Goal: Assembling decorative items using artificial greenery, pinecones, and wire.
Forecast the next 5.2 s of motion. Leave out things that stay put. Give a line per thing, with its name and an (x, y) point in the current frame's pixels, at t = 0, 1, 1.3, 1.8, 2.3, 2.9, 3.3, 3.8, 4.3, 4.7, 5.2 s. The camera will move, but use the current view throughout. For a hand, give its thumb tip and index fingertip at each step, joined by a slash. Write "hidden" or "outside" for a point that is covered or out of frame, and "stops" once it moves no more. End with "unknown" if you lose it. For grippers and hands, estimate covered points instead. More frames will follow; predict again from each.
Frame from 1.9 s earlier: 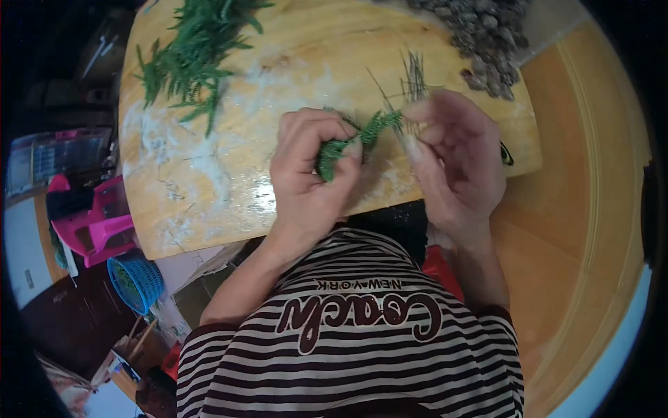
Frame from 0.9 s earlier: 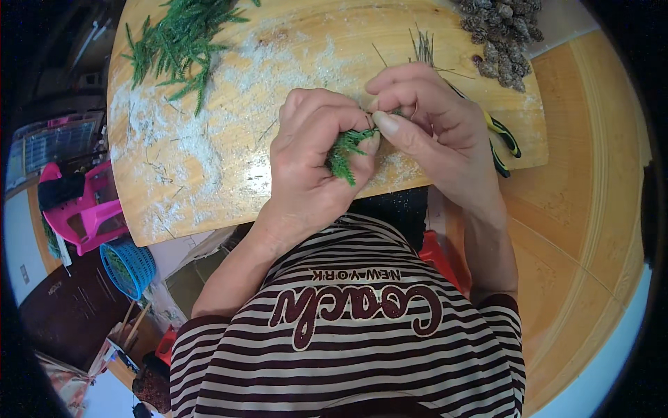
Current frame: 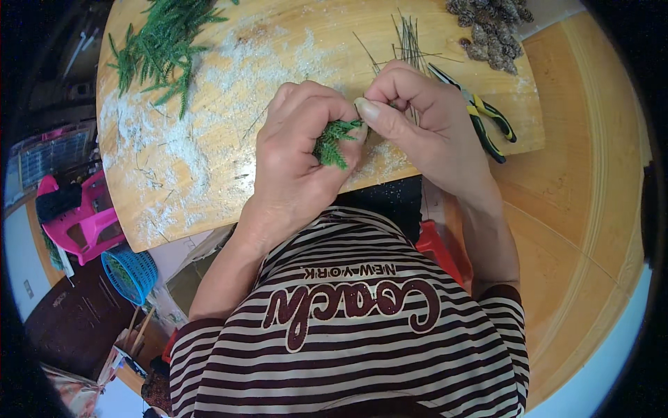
green sprig and pinecone ornament: (340, 138) (345, 160) (346, 172) (349, 160) (344, 165) (341, 144) (341, 128) (336, 148) (334, 135) (326, 150) (338, 159)
left hand: (350, 139)/(348, 120) (353, 148)/(354, 124) (356, 159)/(366, 136) (351, 160)/(359, 143) (353, 167)/(358, 146) (354, 155)/(353, 136) (330, 139)/(333, 123) (340, 150)/(347, 141) (321, 141)/(334, 116) (324, 149)/(337, 134) (328, 146)/(347, 137)
right hand: (366, 112)/(377, 114) (364, 136)/(373, 133) (373, 158)/(379, 146) (369, 149)/(380, 135) (365, 156)/(368, 143) (374, 132)/(384, 133) (393, 138)/(399, 135) (389, 153)/(365, 130) (367, 156)/(368, 137) (375, 144)/(358, 116) (370, 148)/(390, 150)

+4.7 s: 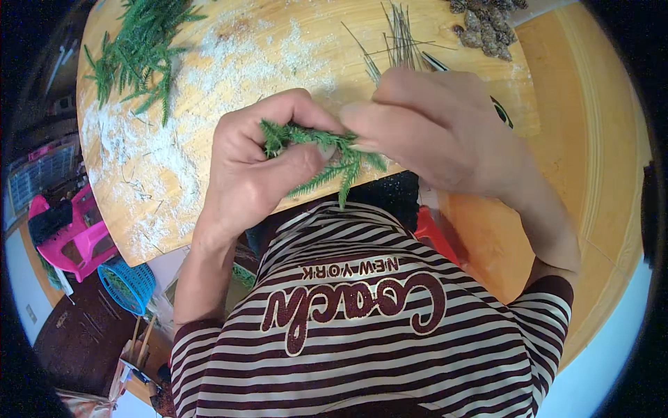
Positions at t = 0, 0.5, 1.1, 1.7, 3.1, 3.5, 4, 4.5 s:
green sprig and pinecone ornament: (324, 152) (335, 159) (339, 174) (326, 139) (322, 137) (323, 145) (325, 144) (328, 151)
yellow and black needle-nose pliers: (440, 66) (440, 66) (440, 66) (473, 98) (417, 140) (407, 139) (405, 130) (422, 134)
left hand: (321, 150)/(334, 134) (324, 146)/(344, 136) (330, 165)/(343, 147) (323, 129)/(328, 98) (315, 111)/(319, 103) (320, 111)/(320, 108) (314, 101)/(317, 96) (319, 108)/(323, 104)
right hand: (375, 142)/(357, 114) (369, 146)/(391, 148) (372, 148)/(376, 132) (491, 119)/(499, 112) (428, 190)/(418, 164) (422, 184)/(407, 163) (418, 166)/(417, 145) (429, 180)/(425, 158)

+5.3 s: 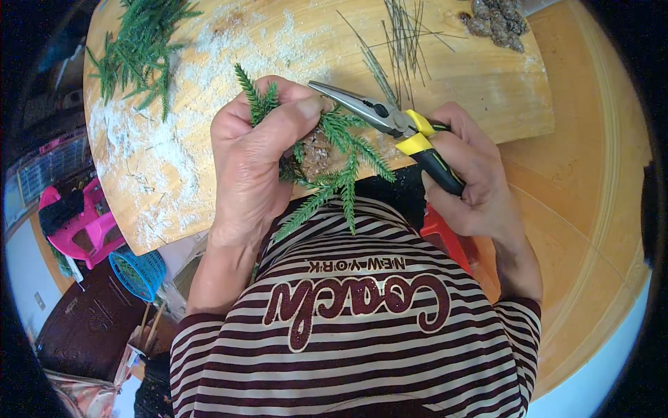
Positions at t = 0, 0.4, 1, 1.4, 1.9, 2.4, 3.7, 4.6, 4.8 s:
green sprig and pinecone ornament: (315, 146) (314, 152) (311, 144) (315, 150) (325, 150) (329, 151) (331, 133) (311, 161) (306, 174)
yellow and black needle-nose pliers: (414, 134) (410, 137) (417, 147) (413, 146) (421, 143) (426, 144) (437, 137) (414, 156) (410, 157)
left hand: (307, 102)/(311, 100) (304, 105)/(306, 102) (293, 125)/(301, 102) (299, 137)/(308, 115) (313, 135)/(324, 114) (323, 135)/(326, 115) (318, 130)/(318, 106) (294, 151)/(300, 125) (290, 156)/(298, 132)
right hand: (434, 182)/(426, 161) (430, 185)/(423, 156) (435, 201)/(419, 172) (443, 201)/(423, 178) (446, 193)/(426, 165) (440, 189)/(441, 170) (444, 187)/(437, 170) (428, 191)/(412, 170) (430, 193)/(410, 168)

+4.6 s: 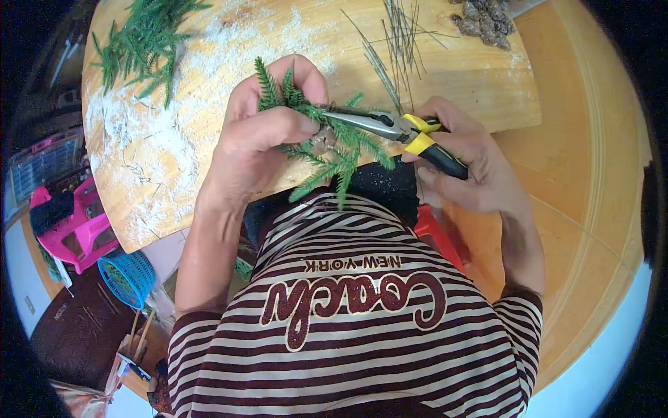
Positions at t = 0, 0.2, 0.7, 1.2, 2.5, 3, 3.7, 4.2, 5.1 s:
green sprig and pinecone ornament: (319, 138) (314, 150) (316, 164) (194, 153) (154, 157) stops
yellow and black needle-nose pliers: (416, 134) (416, 132) (411, 146) (495, 97) (482, 74) (485, 77) (488, 83) stops
thin floral wire: hidden hidden hidden hidden hidden hidden (387, 38) (421, 29) (440, 25)
left hand: (306, 125)/(310, 103) (303, 128)/(309, 110) (298, 145)/(320, 125) (178, 150)/(181, 128) (111, 156)/(95, 149) (247, 138)/(245, 122) (373, 68)/(370, 62) (422, 26)/(421, 25) outside
right hand: (428, 174)/(412, 154) (430, 174)/(411, 150) (420, 172)/(413, 159) (487, 121)/(498, 115) (484, 84)/(499, 76) (423, 39)/(425, 38) (403, 41)/(422, 47) (421, 39)/(430, 41) (454, 40)/(451, 47)

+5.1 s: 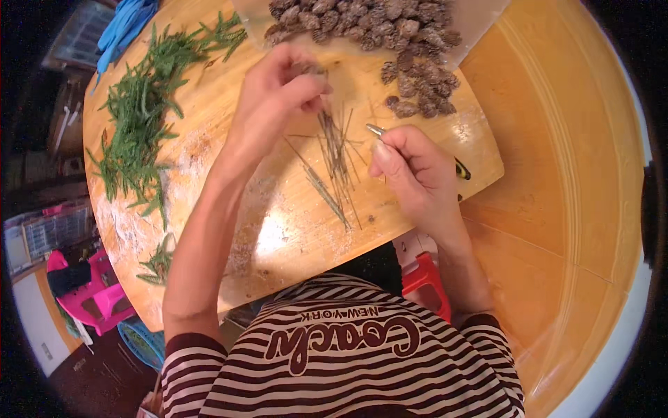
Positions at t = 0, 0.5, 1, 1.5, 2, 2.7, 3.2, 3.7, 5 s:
thin floral wire: (363, 136) (266, 188) (249, 199) (260, 204) (262, 203) (274, 210) (281, 223) (290, 226) (304, 223)
small brown pinecone: (312, 75) (251, 174) (236, 190) (245, 198) (248, 197) (257, 206) (264, 221) (274, 221) (288, 218)
left hand: (320, 80)/(318, 67) (242, 184)/(242, 150) (241, 206)/(227, 174) (257, 212)/(233, 189) (258, 212)/(234, 195) (244, 204)/(245, 184) (247, 213)/(257, 196) (254, 216)/(273, 193) (264, 209)/(285, 202)
right hand: (378, 150)/(378, 155) (282, 203)/(280, 203) (270, 212)/(264, 212) (275, 217)/(275, 221) (279, 214)/(276, 216) (287, 223)/(288, 219) (300, 235)/(298, 234) (310, 231)/(307, 228) (324, 234)/(319, 228)

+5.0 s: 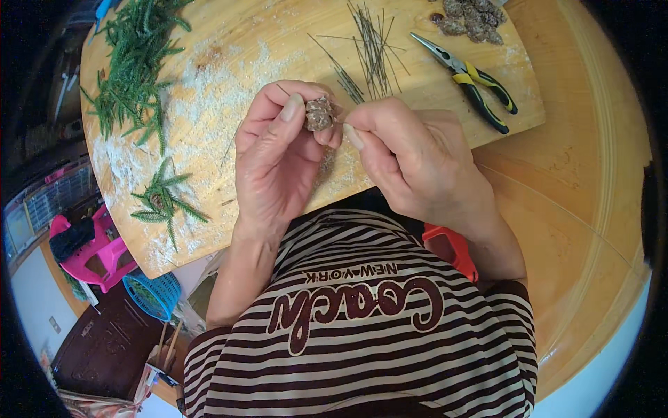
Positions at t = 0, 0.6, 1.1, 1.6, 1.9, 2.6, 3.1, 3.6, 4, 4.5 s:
thin floral wire: (338, 122) (337, 129) (341, 132) (348, 138) (349, 136) (362, 159) (369, 175) (360, 182) (360, 185) (344, 157)
small brown pinecone: (318, 113) (317, 118) (320, 126) (330, 133) (330, 130) (342, 143) (355, 155) (356, 160) (359, 162) (338, 136)
left hand: (288, 99)/(316, 93) (287, 114)/(310, 92) (297, 128)/(315, 96) (306, 140)/(326, 108) (319, 141)/(330, 103) (350, 153)/(340, 104) (365, 159)/(329, 87) (354, 167)/(328, 107) (349, 173)/(347, 138) (323, 146)/(326, 117)
right hand: (362, 139)/(358, 128) (348, 141)/(347, 130) (353, 144)/(348, 133) (373, 150)/(364, 135) (365, 153)/(361, 139) (375, 129)/(373, 121) (351, 134)/(359, 137) (355, 130)/(378, 130) (353, 128)/(371, 135) (378, 161)/(406, 166)

